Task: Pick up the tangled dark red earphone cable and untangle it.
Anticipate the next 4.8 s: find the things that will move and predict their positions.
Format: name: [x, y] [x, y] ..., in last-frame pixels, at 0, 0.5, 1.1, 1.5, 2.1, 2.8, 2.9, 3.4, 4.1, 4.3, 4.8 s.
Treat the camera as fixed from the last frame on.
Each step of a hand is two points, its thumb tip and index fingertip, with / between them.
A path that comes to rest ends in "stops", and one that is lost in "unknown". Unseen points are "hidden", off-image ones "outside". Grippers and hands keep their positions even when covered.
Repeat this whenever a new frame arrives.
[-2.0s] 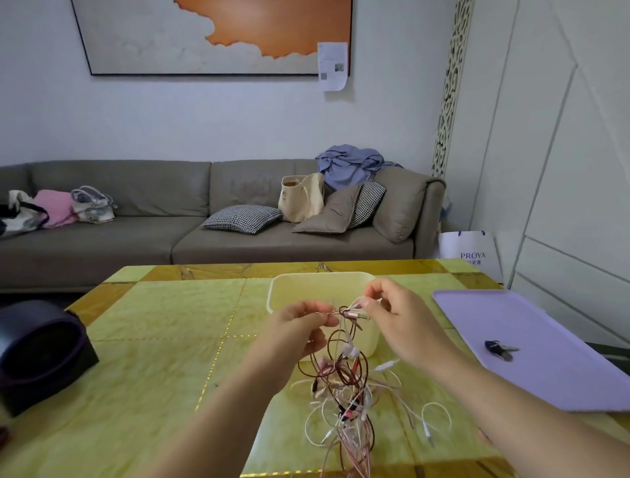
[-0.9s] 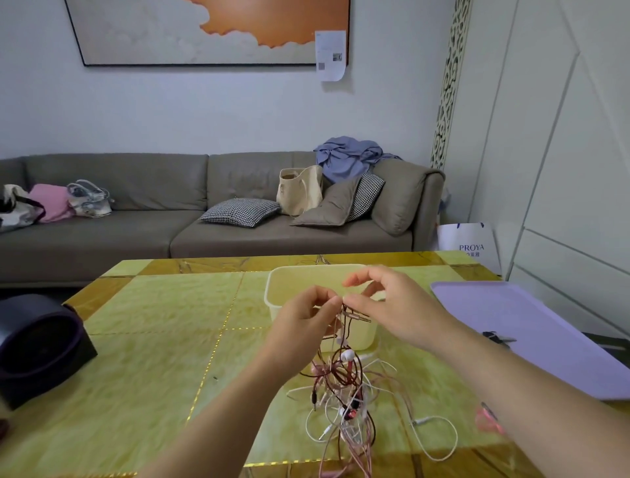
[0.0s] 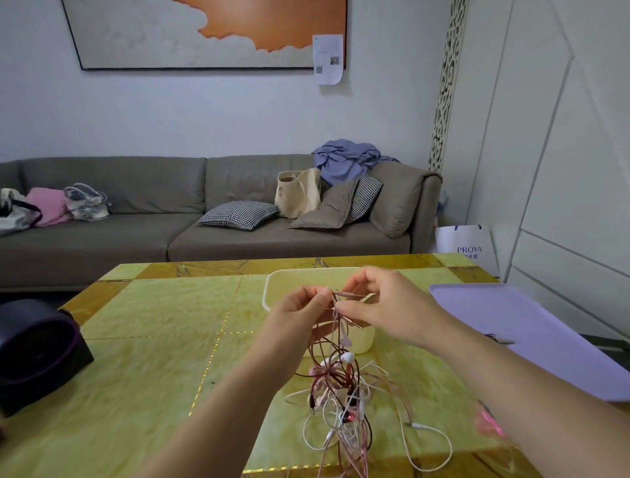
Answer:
tangled bunch of red, pink and white earphone cables: [340, 396] [341, 399] [345, 394] [325, 392] [317, 399] [327, 398] [328, 394] [333, 391] [349, 368] [350, 378] [341, 384]
white earphones: [348, 357] [345, 362] [363, 377] [331, 377] [316, 269] [335, 291] [334, 289] [341, 286] [364, 245] [363, 234] [375, 240]
left hand: [330, 289]/[335, 298] [335, 291]/[343, 305] [313, 312]/[320, 293] [268, 287]/[286, 266] [303, 287]/[311, 265] [326, 282]/[329, 270] [324, 278]/[325, 267] [338, 299]/[340, 290] [340, 307]/[341, 286] [358, 323]/[359, 330] [345, 328]/[348, 335]
right hand: [331, 306]/[340, 293] [333, 306]/[336, 308] [363, 291]/[371, 297] [378, 359]/[380, 365] [333, 241]/[322, 260] [315, 308]/[324, 314] [315, 302]/[319, 308] [330, 287]/[328, 299] [353, 231]/[350, 239] [349, 213]/[348, 222] [366, 219]/[364, 227]

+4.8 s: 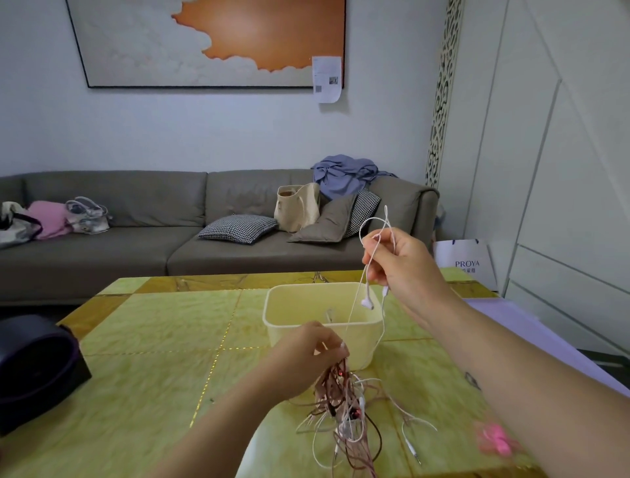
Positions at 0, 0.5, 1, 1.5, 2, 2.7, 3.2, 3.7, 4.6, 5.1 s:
tangled bunch of red, pink and white earphone cables: [342, 402] [305, 388] [320, 380] [305, 390] [309, 387] [310, 394] [306, 392] [307, 388] [272, 418] [272, 418]
white earphones: [374, 258] [346, 329] [346, 315] [343, 315] [351, 332] [345, 306] [342, 307] [339, 309] [329, 316] [326, 264]
left hand: [346, 345]/[348, 352] [328, 302]/[331, 315] [329, 333]/[335, 308] [324, 330]/[323, 327] [307, 334]/[323, 337] [320, 327]/[316, 341] [317, 322]/[317, 347] [316, 324]/[312, 323] [320, 297]/[317, 282] [277, 263]/[284, 269]
right hand: [366, 238]/[363, 245] [333, 324]/[335, 326] [331, 310]/[351, 323] [333, 273]/[331, 308] [338, 348]/[353, 363] [339, 286]/[332, 308] [334, 290]/[328, 311] [334, 295]/[333, 313] [324, 311]/[319, 315] [357, 263]/[360, 266]

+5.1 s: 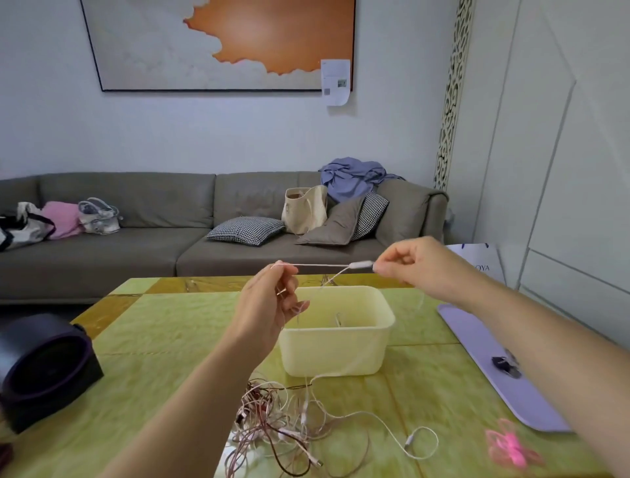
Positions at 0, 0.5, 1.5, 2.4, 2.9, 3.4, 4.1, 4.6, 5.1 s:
white earphones: [340, 268] [349, 243] [351, 290] [362, 301] [361, 305] [364, 314] [354, 321] [363, 330] [351, 319]
left hand: [290, 266]/[297, 273] [306, 261]/[320, 271] [335, 290]/[339, 298] [337, 310]/[336, 321] [354, 297]/[358, 303] [337, 306]/[343, 305] [331, 301]/[329, 297] [349, 326]/[368, 318] [330, 303]/[345, 295]
right hand: [371, 267]/[373, 271] [385, 214]/[385, 222] [357, 294]/[364, 318] [371, 284]/[365, 299] [361, 295]/[358, 308] [368, 307]/[369, 309] [360, 309]/[347, 324] [369, 314]/[338, 304] [352, 322]/[336, 323]

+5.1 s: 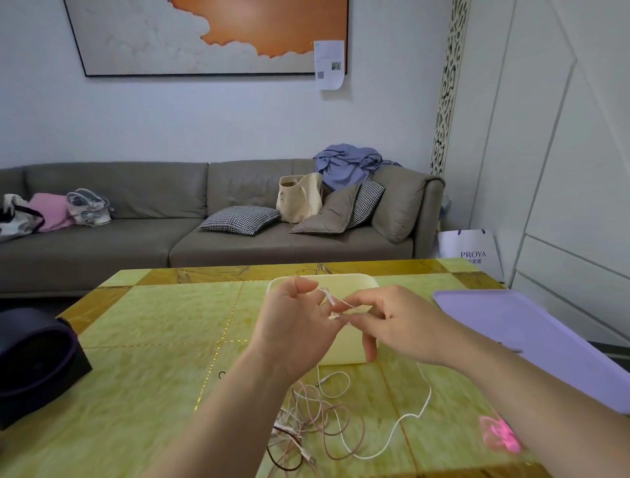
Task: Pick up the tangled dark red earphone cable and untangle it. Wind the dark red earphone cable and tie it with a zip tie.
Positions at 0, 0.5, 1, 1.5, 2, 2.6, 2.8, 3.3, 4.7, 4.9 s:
white earphones: [340, 307] [345, 315] [340, 277] [330, 265] [313, 284] [336, 275] [334, 278] [338, 302] [338, 309] [356, 319]
left hand: [318, 291]/[333, 283] [316, 303]/[315, 304] [290, 295]/[306, 295] [264, 248]/[268, 261] [233, 257]/[241, 245] [270, 196]/[307, 208] [316, 192]/[343, 221] [357, 219]/[373, 248] [322, 287]/[340, 290] [359, 292]/[381, 305]
right hand: [341, 311]/[323, 312] [355, 275]/[350, 284] [341, 237]/[334, 241] [380, 293]/[374, 291] [446, 280]/[420, 282] [405, 136]/[379, 164] [395, 201]/[389, 224] [395, 293]/[366, 260] [344, 279]/[353, 300] [357, 235]/[363, 259]

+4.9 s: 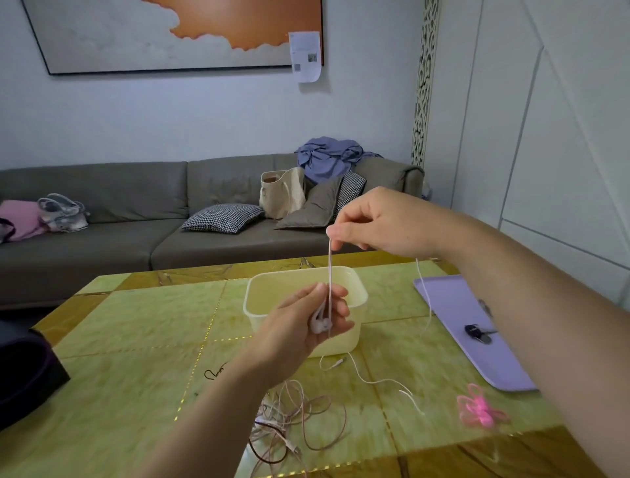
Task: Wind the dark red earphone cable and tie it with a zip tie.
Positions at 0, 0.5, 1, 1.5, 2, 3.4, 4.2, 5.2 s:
white earphones: [325, 310] [303, 274] [325, 319] [295, 294] [323, 309] [320, 322] [303, 309] [318, 335]
left hand: [329, 284]/[350, 295] [292, 240]/[311, 227] [324, 287]/[349, 305] [285, 263]/[309, 261] [322, 276]/[350, 286] [322, 284]/[344, 311] [297, 278]/[327, 292] [333, 301]/[352, 330]
right hand: [322, 228]/[329, 251] [310, 300]/[312, 332] [319, 232]/[326, 256] [308, 329]/[304, 344] [326, 260]/[331, 284] [316, 283]/[332, 308] [313, 326]/[322, 339] [326, 299]/[332, 301]

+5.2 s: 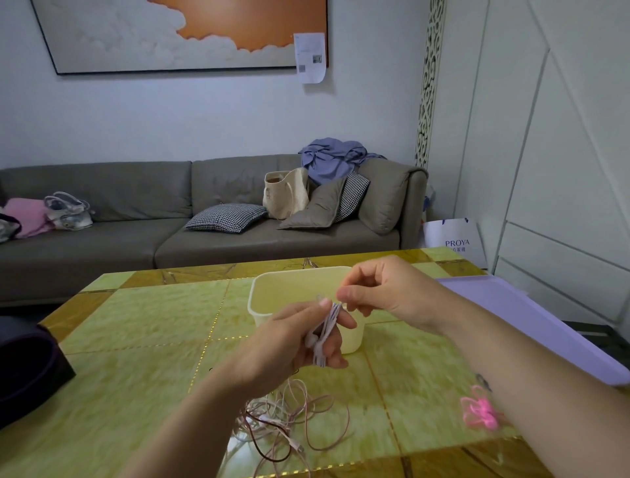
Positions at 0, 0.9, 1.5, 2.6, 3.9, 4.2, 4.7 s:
white earphones: [324, 333] [319, 349] [329, 305] [318, 342] [377, 414] [382, 383] [392, 401]
left hand: [339, 300]/[358, 329] [322, 316]/[318, 336] [315, 281]/[325, 301] [363, 332]/[366, 344] [352, 416]/[367, 413] [384, 386]/[395, 413] [393, 399]/[405, 428]
right hand: [332, 298]/[337, 300] [318, 317]/[310, 341] [330, 283]/[337, 305] [322, 318]/[337, 335] [374, 403]/[366, 402] [433, 381]/[429, 382] [466, 417]/[484, 425]

